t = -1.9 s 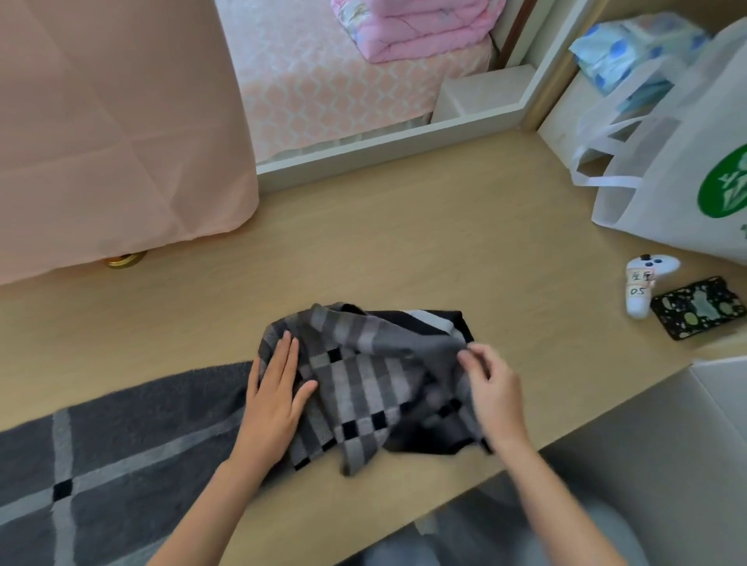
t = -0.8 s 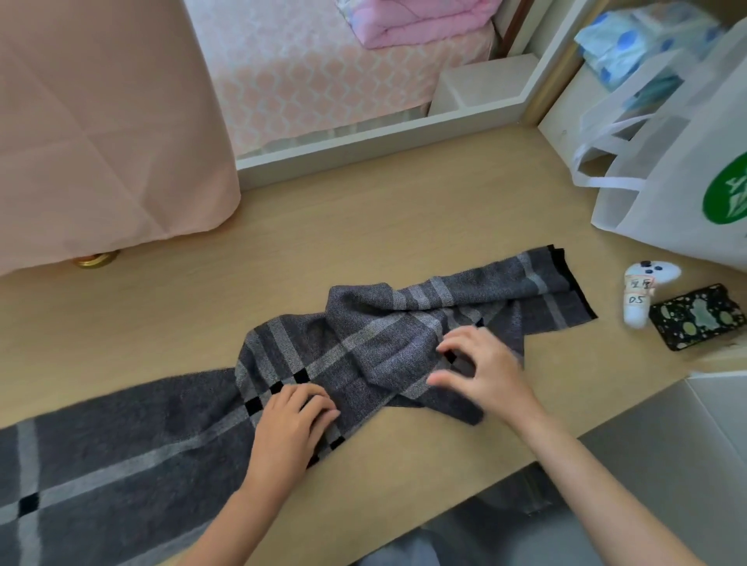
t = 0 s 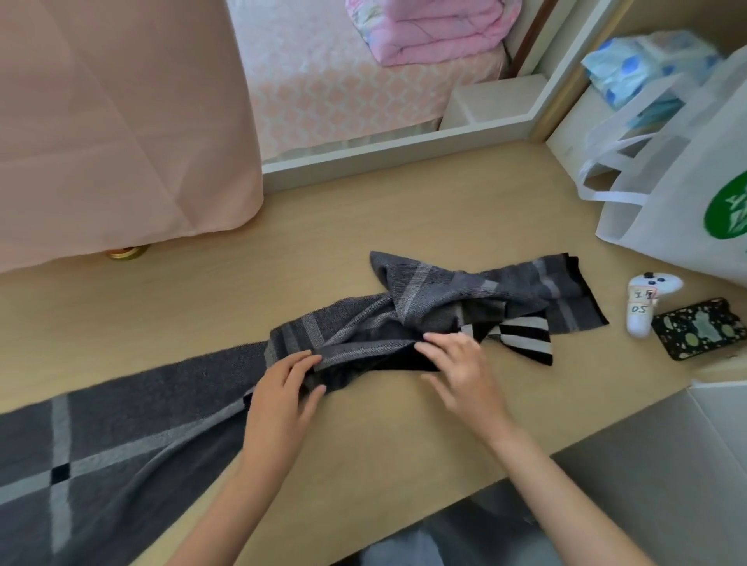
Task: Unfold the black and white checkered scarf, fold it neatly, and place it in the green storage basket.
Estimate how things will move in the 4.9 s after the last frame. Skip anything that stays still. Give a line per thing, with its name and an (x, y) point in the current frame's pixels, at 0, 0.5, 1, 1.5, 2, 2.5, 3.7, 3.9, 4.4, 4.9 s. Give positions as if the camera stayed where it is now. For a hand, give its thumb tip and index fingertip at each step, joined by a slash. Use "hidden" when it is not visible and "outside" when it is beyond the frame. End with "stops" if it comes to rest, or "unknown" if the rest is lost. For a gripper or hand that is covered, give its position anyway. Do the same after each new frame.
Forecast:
black, white and grey checkered scarf: (315, 356) (307, 368) (292, 433) (284, 443) (272, 451) (301, 435) (342, 394) (336, 406) (348, 397) (354, 390)
left hand: (320, 390)/(318, 357) (279, 430)/(287, 389) (280, 508)/(287, 483) (238, 485)/(222, 448) (214, 538)/(171, 497) (287, 417)/(261, 385) (399, 414)/(377, 383) (419, 381)/(404, 349) (439, 338)/(418, 299) (435, 313)/(423, 287)
right hand: (425, 370)/(424, 343) (416, 368)/(415, 360) (507, 457)/(497, 445) (358, 471)/(371, 405) (346, 508)/(372, 406) (398, 330)/(415, 289) (608, 383)/(612, 382) (576, 386)/(602, 372) (519, 390)/(552, 361) (566, 314)/(567, 312)

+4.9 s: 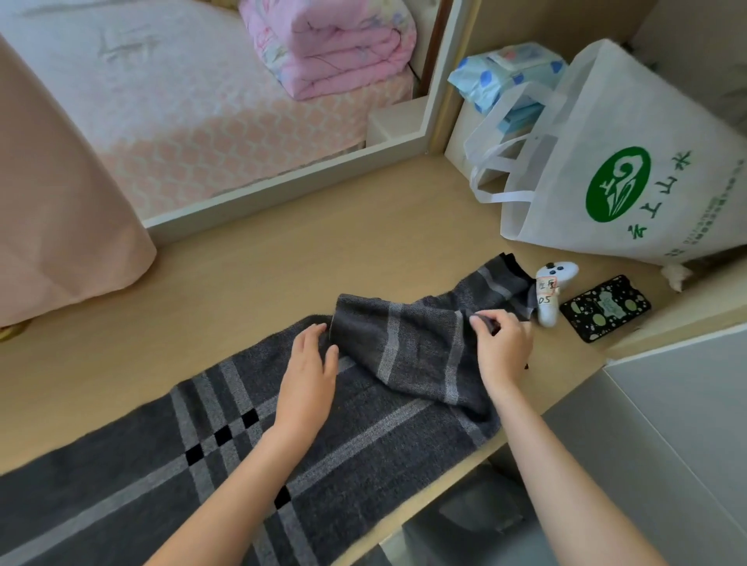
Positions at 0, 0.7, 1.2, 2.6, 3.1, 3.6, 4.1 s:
black, white and grey checkered scarf: (263, 438) (273, 440) (257, 445) outside outside outside outside
left hand: (335, 342)/(324, 316) (389, 405)/(396, 361) (391, 375)/(398, 356) outside/(169, 534) outside/(151, 556) (14, 543)/(26, 524) outside
right hand: (473, 317)/(476, 315) (466, 308)/(507, 294) (444, 297)/(451, 312) outside/(183, 529) (127, 520)/(138, 508) outside outside

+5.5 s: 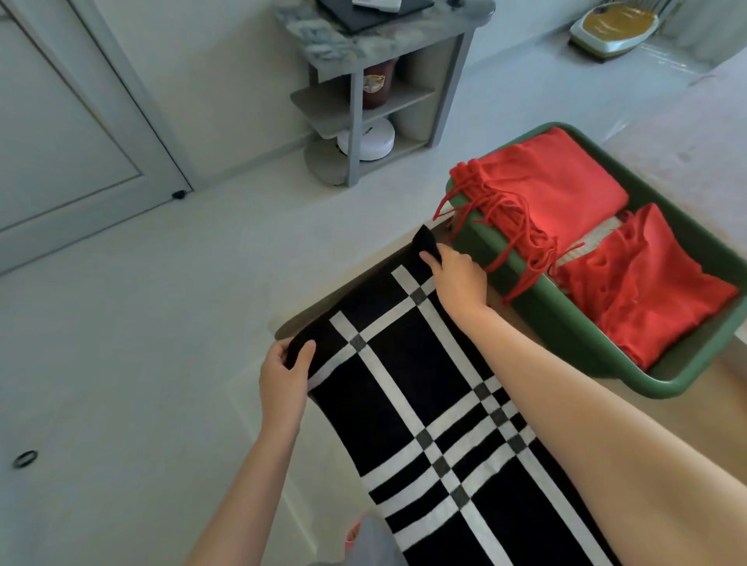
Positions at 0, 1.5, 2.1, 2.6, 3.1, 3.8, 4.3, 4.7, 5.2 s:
black, white and grey checkered scarf: (449, 426) (486, 460) (494, 469) (491, 465) (493, 458) (508, 459) (517, 488) (551, 515) (538, 514)
left hand: (312, 340)/(308, 339) (442, 405)/(436, 367) (443, 393)/(440, 360) (503, 341)/(516, 326) (512, 329)/(512, 326) (534, 386)/(532, 375) (558, 497)/(553, 454) (558, 494)/(552, 454) (555, 495)/(559, 456)
right hand: (424, 249)/(440, 253) (552, 413)/(564, 407) (580, 390)/(591, 396) (577, 393)/(587, 398) (581, 392)/(587, 400) (686, 512)/(696, 499) outside outside outside

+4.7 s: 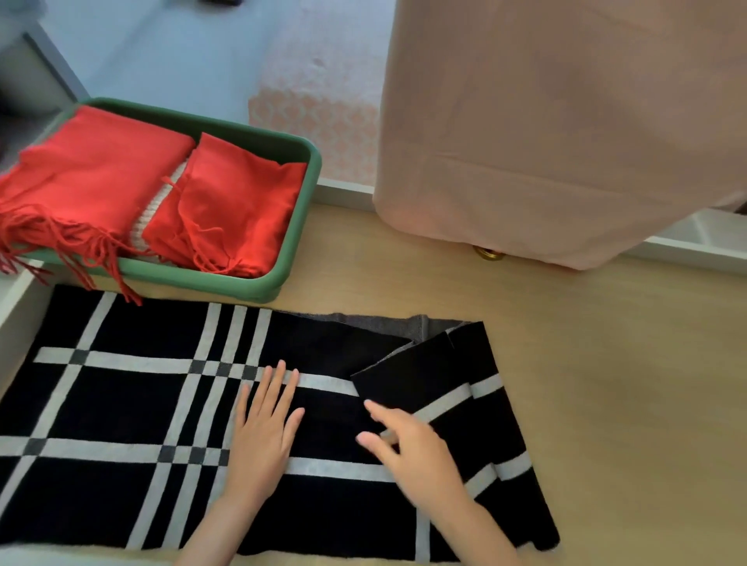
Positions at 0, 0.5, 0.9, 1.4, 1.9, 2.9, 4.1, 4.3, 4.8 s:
black, white and grey checkered scarf: (286, 426) (295, 428) (311, 431) (311, 427) (314, 429) (315, 414) (303, 406) stops
left hand: (294, 403)/(289, 373) (293, 405)/(292, 371) (291, 407)/(290, 373) (292, 406)/(290, 372) (293, 406)/(293, 373) (325, 300)/(326, 300) (324, 501)/(322, 480) (309, 462)/(311, 460) (303, 418)/(308, 417)
right hand: (364, 427)/(366, 397) (501, 408)/(501, 393) (471, 396)/(473, 374) (477, 376)/(479, 377) (523, 360)/(526, 352) (429, 310)/(433, 314) (439, 456)/(436, 458) (429, 436)/(426, 427) (380, 502)/(379, 482)

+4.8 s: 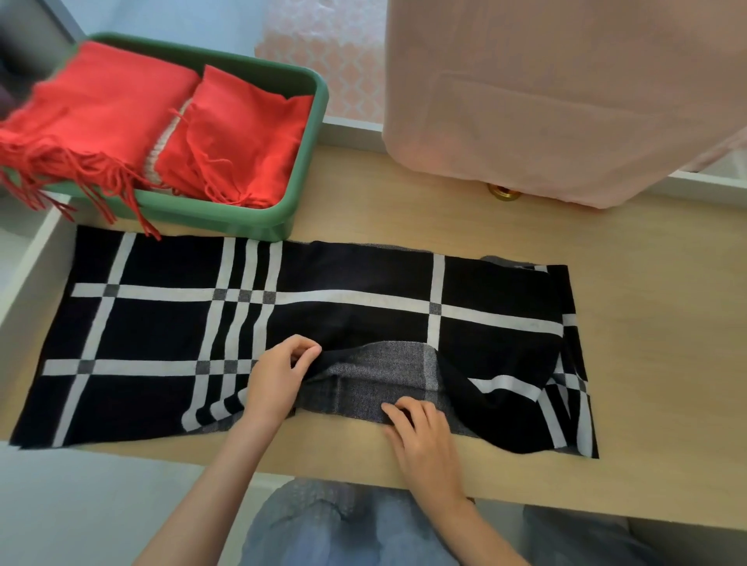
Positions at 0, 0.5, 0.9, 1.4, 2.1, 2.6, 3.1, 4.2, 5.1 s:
black, white and grey checkered scarf: (313, 333) (312, 338) (326, 340) (326, 343) (327, 345) (333, 344) (335, 345) (401, 343) (416, 338)
left hand: (316, 347)/(321, 347) (296, 351)/(297, 319) (297, 338)/(293, 305) (291, 341)/(281, 305) (323, 366)/(320, 329) (336, 360)/(333, 324) (346, 342)/(332, 308) (496, 340)/(485, 306) (494, 341)/(483, 307)
right hand: (389, 423)/(388, 407) (430, 416)/(425, 415) (427, 422)/(428, 411) (464, 418)/(452, 414) (480, 429)/(468, 431) (456, 347)/(469, 313) (480, 330)/(495, 299) (665, 376)/(660, 377) (575, 268)/(587, 268)

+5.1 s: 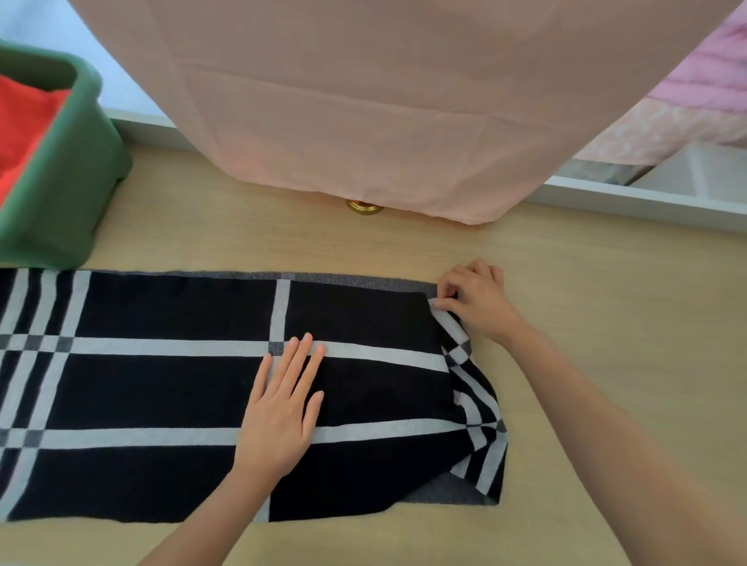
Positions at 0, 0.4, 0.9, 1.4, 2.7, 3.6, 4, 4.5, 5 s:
black, white and grey checkered scarf: (198, 394) (200, 391) (202, 391) (207, 391) (243, 395) (309, 386) (330, 394) (333, 390) (304, 393)
left hand: (317, 390)/(314, 346) (317, 389)/(316, 347) (317, 390)/(314, 348) (318, 388)/(314, 346) (349, 329)/(351, 298) (459, 276)/(449, 267) (505, 291)/(497, 281) (515, 279)/(510, 255) (489, 390)/(482, 360)
right hand: (429, 299)/(442, 298) (476, 269)/(469, 259) (473, 272)/(476, 273) (463, 292)/(468, 293) (482, 471)/(479, 444) (535, 477)/(532, 461) (507, 468)/(513, 476) (506, 473)/(509, 480) (541, 438)/(535, 440)

